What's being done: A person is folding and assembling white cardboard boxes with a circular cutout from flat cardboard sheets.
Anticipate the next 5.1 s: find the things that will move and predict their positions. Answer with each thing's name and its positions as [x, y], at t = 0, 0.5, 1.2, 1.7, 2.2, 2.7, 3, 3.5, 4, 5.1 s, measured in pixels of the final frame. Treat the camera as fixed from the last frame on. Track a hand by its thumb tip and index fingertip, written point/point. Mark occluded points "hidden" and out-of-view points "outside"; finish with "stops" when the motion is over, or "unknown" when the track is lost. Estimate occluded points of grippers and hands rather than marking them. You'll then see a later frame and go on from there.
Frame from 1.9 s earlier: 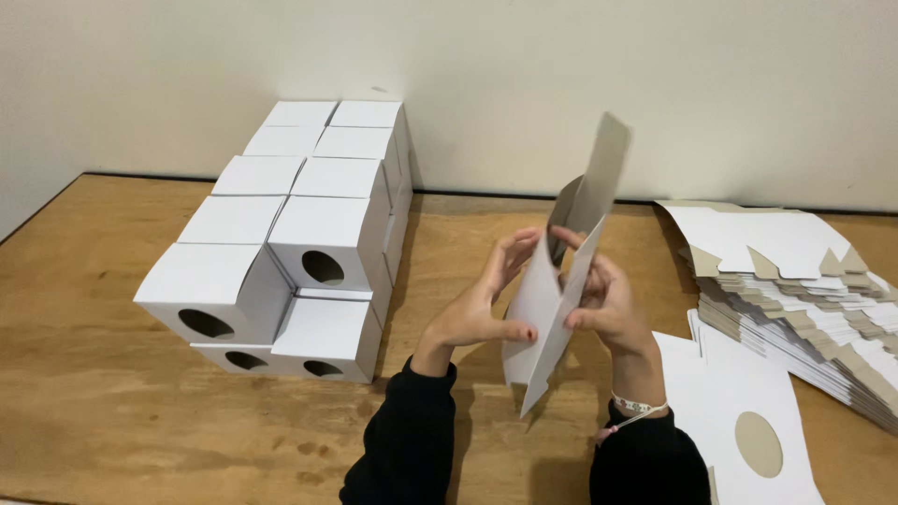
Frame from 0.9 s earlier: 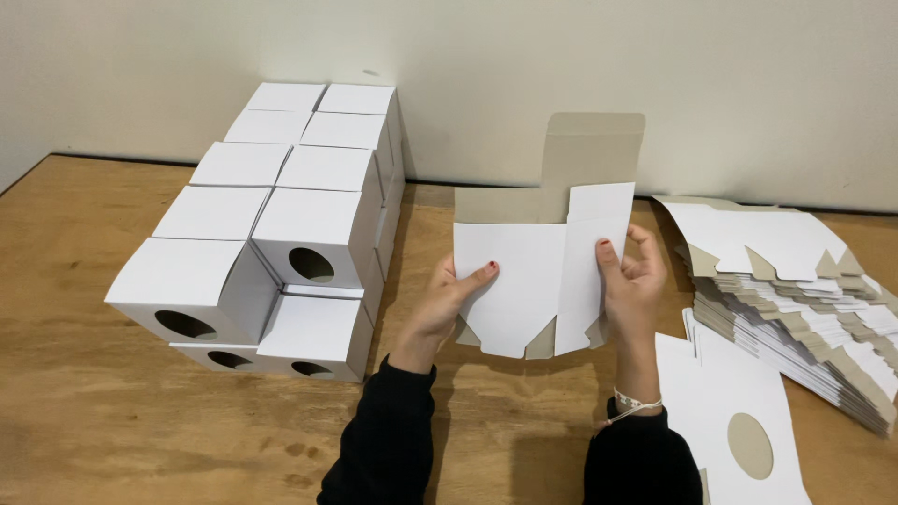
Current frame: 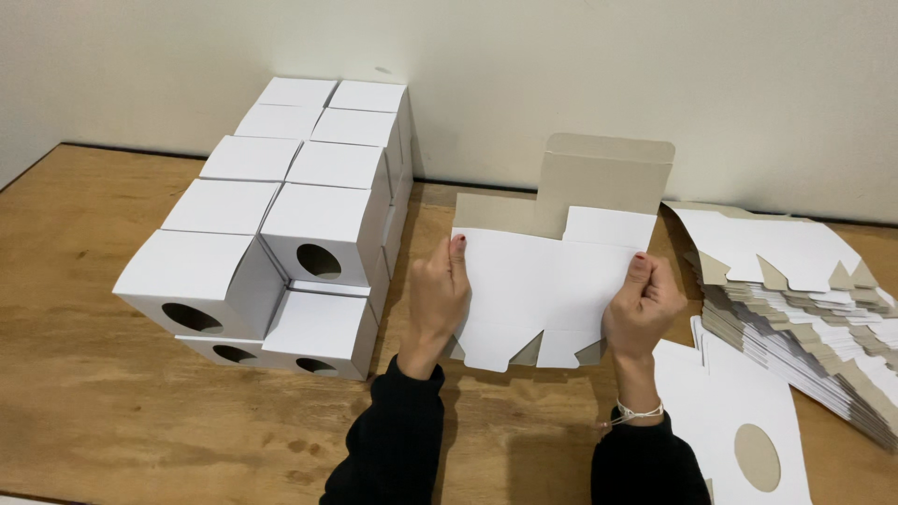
white cardboard box with circular cutout: [550, 281] [562, 299] [549, 276] [526, 273] [538, 294] [537, 319] [536, 321] [530, 303] [535, 295] [536, 278]
left hand: [460, 247]/[467, 282] [500, 332]/[516, 293] [560, 337]/[531, 247] [526, 329]/[525, 236] [561, 379]/[545, 253] [548, 313]/[542, 272] [547, 307]/[541, 275] [538, 300]/[531, 269] [536, 287]/[527, 259] [504, 274]/[509, 251]
right hand: [651, 263]/[630, 280] [681, 279]/[653, 303] [602, 298]/[602, 262] [572, 295]/[550, 269] [541, 332]/[542, 313] [559, 302]/[548, 300] [552, 292]/[545, 304] [548, 291]/[551, 296] [556, 298]/[564, 301] [566, 309]/[565, 311]

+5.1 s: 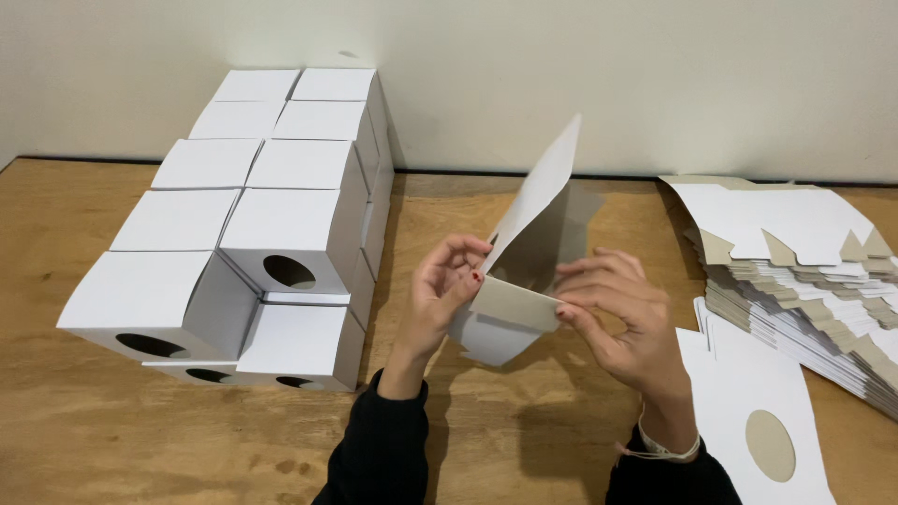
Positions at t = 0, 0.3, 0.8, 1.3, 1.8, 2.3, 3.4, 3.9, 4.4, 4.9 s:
white cardboard box with circular cutout: [519, 281] [541, 306] [545, 332] [544, 347] [511, 280] [503, 280] [508, 299] [494, 309] [500, 303] [503, 292]
left hand: [483, 279]/[489, 250] [501, 316]/[513, 285] [516, 420]/[525, 260] [518, 406]/[536, 287] [500, 330]/[499, 243] [495, 326]/[498, 246] [515, 323]/[508, 320] [498, 316]/[490, 322] [511, 324]/[494, 332] [524, 360]/[521, 293]
right hand: [554, 314]/[554, 316] [610, 267]/[632, 231] [580, 311]/[566, 320] [594, 312]/[612, 270] [597, 298]/[605, 260] [529, 302]/[533, 303] [525, 334]/[518, 303] [525, 325]/[518, 325] [538, 323]/[520, 306] [554, 321]/[543, 321]

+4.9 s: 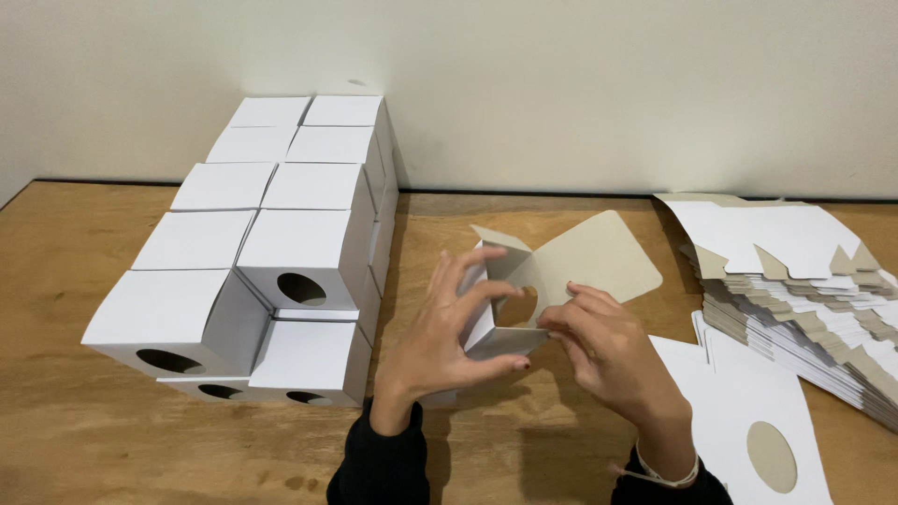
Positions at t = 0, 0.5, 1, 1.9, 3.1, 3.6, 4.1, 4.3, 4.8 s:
white cardboard box with circular cutout: [508, 306] [498, 282] [518, 302] [526, 312] [543, 339] [522, 314] [515, 305] stops
left hand: [529, 371]/[525, 306] [509, 361]/[468, 242] [548, 374]/[534, 295] [557, 400]/[548, 289] [557, 425]/[575, 310] [547, 395]/[536, 277] [545, 377]/[522, 269] [546, 374]/[521, 273] [534, 377]/[517, 270]
right hand: [557, 333]/[546, 334] [605, 330]/[573, 335] [558, 311]/[596, 298] [576, 290]/[578, 314] [606, 282]/[611, 312] [577, 289]/[599, 327] [573, 299]/[601, 335] [573, 298]/[604, 333] [563, 318]/[599, 344]

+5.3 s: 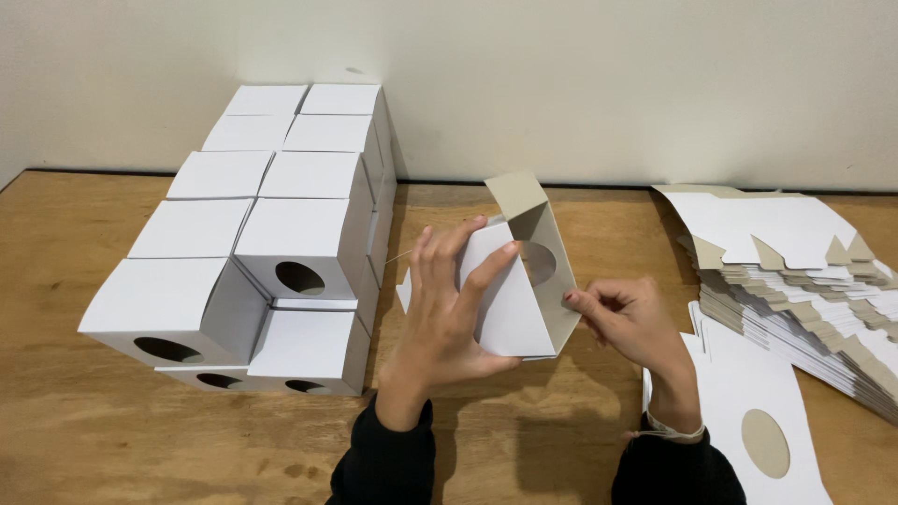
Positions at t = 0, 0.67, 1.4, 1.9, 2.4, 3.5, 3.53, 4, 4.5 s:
white cardboard box with circular cutout: [508, 288] [511, 266] [498, 252] [499, 256] [496, 275] [507, 292] [506, 292] [502, 279] [511, 305]
left hand: [537, 358]/[513, 254] [546, 345]/[480, 251] [532, 322]/[442, 220] [539, 333]/[464, 223] [535, 342]/[469, 227] [539, 370]/[500, 239] [539, 369]/[498, 239] [523, 362]/[474, 232] [511, 406]/[498, 259]
right hand: [568, 302]/[598, 340] [605, 277]/[604, 240] [620, 285]/[633, 244] [553, 310]/[567, 285] [539, 324]/[536, 319] [537, 347]/[538, 358] [539, 347]/[540, 352] [572, 333]/[556, 322] [582, 348]/[578, 298]

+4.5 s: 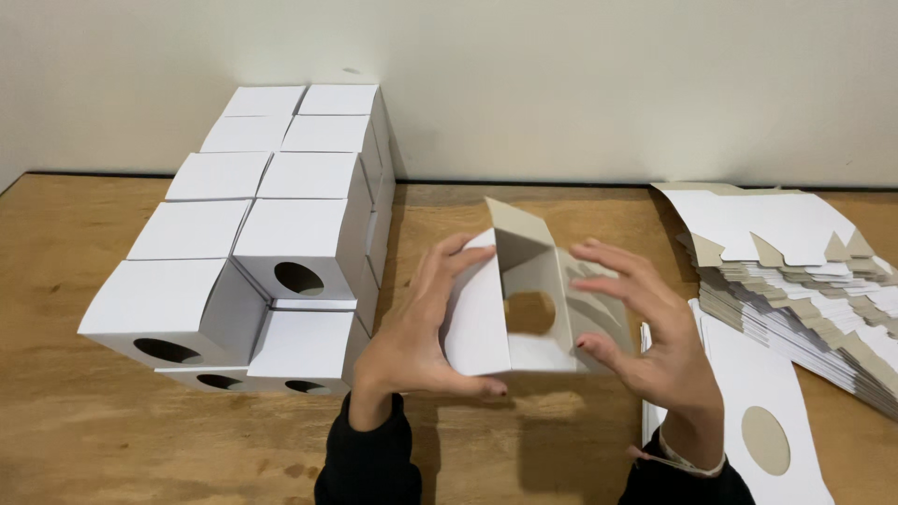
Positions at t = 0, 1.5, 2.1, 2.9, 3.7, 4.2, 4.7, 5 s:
white cardboard box with circular cutout: [505, 302] [536, 364] [532, 358] [513, 339] [524, 297] [523, 293] stops
left hand: [506, 403]/[492, 256] [520, 455]/[562, 313] [520, 447]/[552, 308] [509, 433]/[524, 291] [535, 388]/[514, 262] [536, 377]/[520, 261] [525, 367]/[521, 263] [532, 373]/[526, 266]
right hand: [577, 344]/[573, 294] [570, 310]/[562, 306] [573, 310]/[568, 312] [572, 302]/[565, 301] [691, 275]/[646, 226] [662, 289]/[607, 243] [606, 279]/[619, 231] [614, 274]/[620, 237]

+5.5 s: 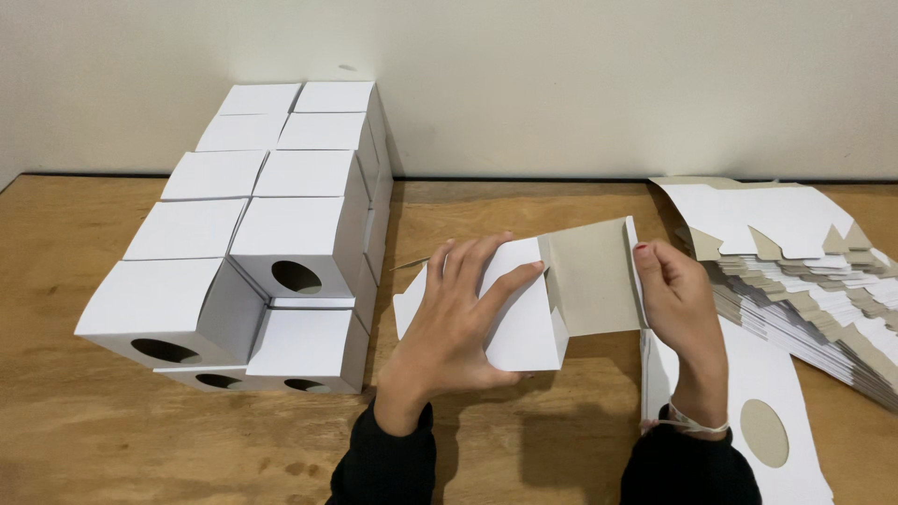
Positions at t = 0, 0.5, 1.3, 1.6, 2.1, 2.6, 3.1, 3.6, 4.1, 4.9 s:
white cardboard box with circular cutout: [522, 302] [515, 300] [522, 303] [518, 300] [488, 275] [492, 274] [490, 277] [512, 276] [511, 276] [512, 283]
left hand: [526, 383]/[540, 273] [517, 382]/[528, 272] [528, 385]/[538, 273] [527, 384]/[533, 271] [499, 353]/[487, 247] [510, 347]/[488, 243] [522, 346]/[508, 246] [525, 352]/[497, 250] [524, 363]/[486, 257] [547, 355]/[519, 252]
right hand: [645, 253]/[662, 293] [628, 260]/[619, 268] [638, 243]/[634, 261] [633, 244]/[630, 256] [628, 258]/[649, 301] [598, 291]/[624, 254] [565, 295]/[572, 270] [634, 260]/[676, 223] [606, 260]/[634, 229] [558, 342]/[564, 276]

